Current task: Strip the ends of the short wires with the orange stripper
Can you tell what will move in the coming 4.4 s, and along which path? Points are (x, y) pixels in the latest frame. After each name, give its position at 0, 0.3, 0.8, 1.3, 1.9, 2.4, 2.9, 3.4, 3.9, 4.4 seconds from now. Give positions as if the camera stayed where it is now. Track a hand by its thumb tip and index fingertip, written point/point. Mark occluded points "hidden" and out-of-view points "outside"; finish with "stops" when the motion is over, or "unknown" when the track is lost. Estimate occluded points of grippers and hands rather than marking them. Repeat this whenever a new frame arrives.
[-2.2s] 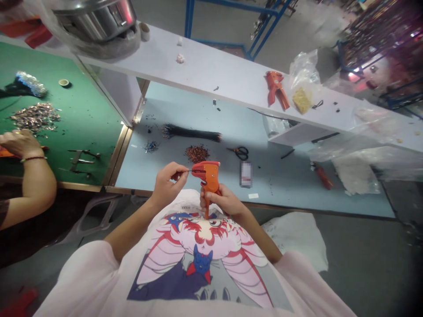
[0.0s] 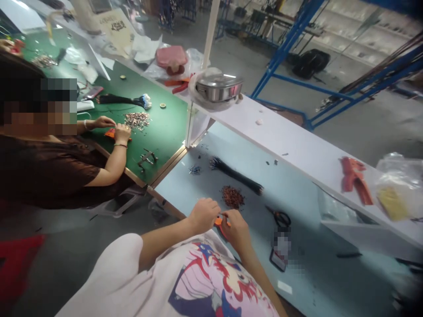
orange wire stripper: (221, 224) (221, 224) (220, 223) (228, 221) (265, 231) (287, 239) (288, 233) (276, 243) (269, 244) (267, 243)
short black wire: (221, 213) (208, 206) (212, 211) (212, 211) (227, 206) (238, 223) (234, 212) (234, 210) (238, 214) (238, 216)
left hand: (218, 214)/(217, 216) (206, 206)/(208, 209) (209, 211)/(211, 213) (206, 211)/(209, 214) (229, 209)/(226, 208) (237, 224)/(237, 227) (232, 215)/(229, 217) (232, 213)/(233, 212) (233, 215)/(236, 216) (234, 216)/(237, 217)
right hand: (226, 218)/(222, 217) (236, 212)/(232, 209) (224, 239)/(223, 221) (227, 231)/(221, 223) (240, 231)/(238, 227) (249, 228)/(249, 227) (254, 231)/(251, 227) (260, 248)/(243, 241) (257, 254)/(239, 245) (253, 254)/(240, 248)

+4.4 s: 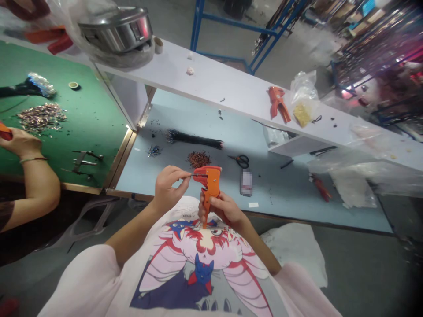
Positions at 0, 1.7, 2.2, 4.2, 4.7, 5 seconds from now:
orange wire stripper: (212, 186) (205, 177) (190, 188) (193, 188) stops
short black wire: (192, 175) (186, 171) (177, 174) (198, 179) (195, 181) (197, 178)
left hand: (188, 177)/(191, 177) (185, 172)/(187, 172) (179, 174)/(182, 175) unknown
right hand: (210, 200)/(202, 200) (203, 187)/(203, 182) (196, 192)/(195, 183) (201, 178)/(195, 180) (197, 180)/(193, 184) (201, 178)/(196, 181)

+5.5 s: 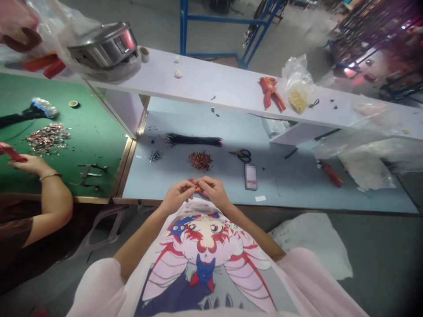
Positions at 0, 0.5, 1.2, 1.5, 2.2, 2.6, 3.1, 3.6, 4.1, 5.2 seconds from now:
orange wire stripper: (198, 188) (198, 188) (196, 188) (198, 186) (205, 177) (206, 178) (206, 178) (206, 180) (209, 181) (209, 175)
short black wire: (194, 183) (191, 189) (186, 176) (184, 176) (179, 172) (180, 171) (189, 178) (192, 181) (195, 181) (198, 177)
left hand: (196, 188)/(195, 190) (193, 188)/(193, 191) (187, 182)/(184, 182) (186, 181)/(184, 182) (179, 176)/(180, 175) (179, 175)/(182, 174) (188, 181)/(190, 180) (193, 185)/(199, 185) (196, 184)/(201, 184) (197, 179)/(201, 178)
right hand: (199, 181)/(194, 184) (203, 176)/(197, 178) (202, 197)/(201, 187) (202, 193)/(203, 191) (208, 184)/(199, 185) (210, 187)/(199, 188) (209, 189)/(199, 190) (210, 192)/(199, 192) (211, 188)/(206, 193) (208, 179)/(206, 187)

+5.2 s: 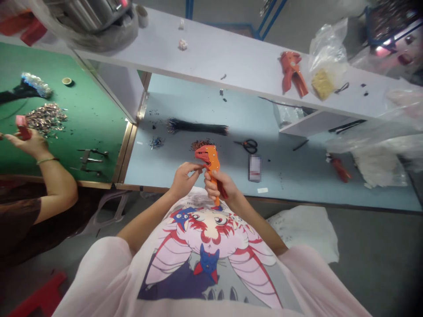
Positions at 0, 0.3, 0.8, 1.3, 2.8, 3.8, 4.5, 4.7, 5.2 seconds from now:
orange wire stripper: (213, 166) (213, 159) (216, 169) (215, 171) (212, 181) hidden (213, 174) stops
short black wire: (201, 167) (200, 162) (179, 168) (189, 162) (192, 167) (191, 165) (199, 161) stops
left hand: (200, 170)/(204, 169) (198, 166)/(201, 165) (181, 171)/(180, 171) (189, 166)/(191, 165) (191, 168)/(193, 170) (193, 167)/(196, 165) (197, 163)/(199, 164) stops
right hand: (212, 170)/(210, 179) (211, 158)/(209, 163) (213, 176)/(214, 175) (214, 181)/(208, 179) (208, 188)/(206, 191) unknown

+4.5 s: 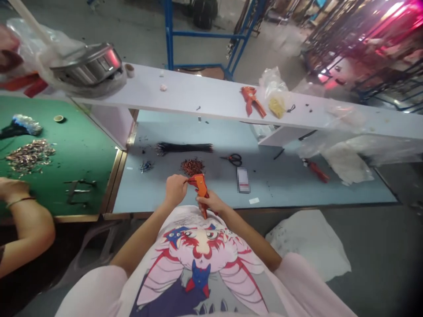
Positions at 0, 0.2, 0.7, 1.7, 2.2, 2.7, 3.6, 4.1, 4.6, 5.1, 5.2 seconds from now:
orange wire stripper: (202, 190) (202, 189) (201, 189) (201, 191) (200, 193) (200, 193) (206, 184) (208, 176) (209, 168) (200, 182) (200, 185)
short black wire: (188, 180) (189, 179) (188, 181) (183, 183) (182, 185) (182, 185) (177, 182) (185, 187) (176, 186) (176, 181) (179, 180)
left hand: (186, 181)/(188, 182) (187, 182)/(188, 183) (186, 183)/(187, 184) (180, 184)/(184, 183) (182, 185)/(183, 186) (183, 186)/(184, 186) (177, 183)/(178, 184) (184, 188)/(185, 190) (176, 187)/(177, 189) (178, 182)/(177, 182) (179, 182)/(179, 182)
right hand: (195, 198)/(198, 199) (196, 199)/(200, 201) (195, 196)/(201, 199) (200, 206)/(197, 203) (198, 208)/(195, 206) (196, 208)/(198, 209) (201, 188)/(203, 188) (194, 188)/(197, 185) (201, 179)/(203, 176) (197, 194)/(196, 191) (199, 198)/(195, 195)

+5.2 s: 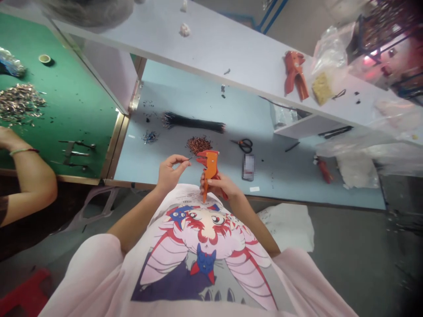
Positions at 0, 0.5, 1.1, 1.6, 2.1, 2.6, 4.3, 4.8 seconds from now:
orange wire stripper: (211, 169) (210, 175) (209, 176) (211, 162) (197, 175) (193, 174) (201, 178) hidden
short black wire: (188, 160) (189, 164) (189, 165) (183, 160) (183, 162) (192, 168) (184, 166) (190, 168)
left hand: (188, 162)/(187, 161) (190, 164)/(192, 164) (188, 166)/(189, 168) (183, 160)/(185, 161) (182, 163)/(183, 165) (188, 170)/(189, 172) (182, 169)/(183, 171) (185, 174)/(188, 172)
right hand: (208, 183)/(203, 178) (207, 189)/(202, 186) (204, 186)/(206, 190) (205, 165)/(203, 169) (201, 180)/(201, 173) (198, 169)/(197, 172) (209, 182)/(209, 175) unknown

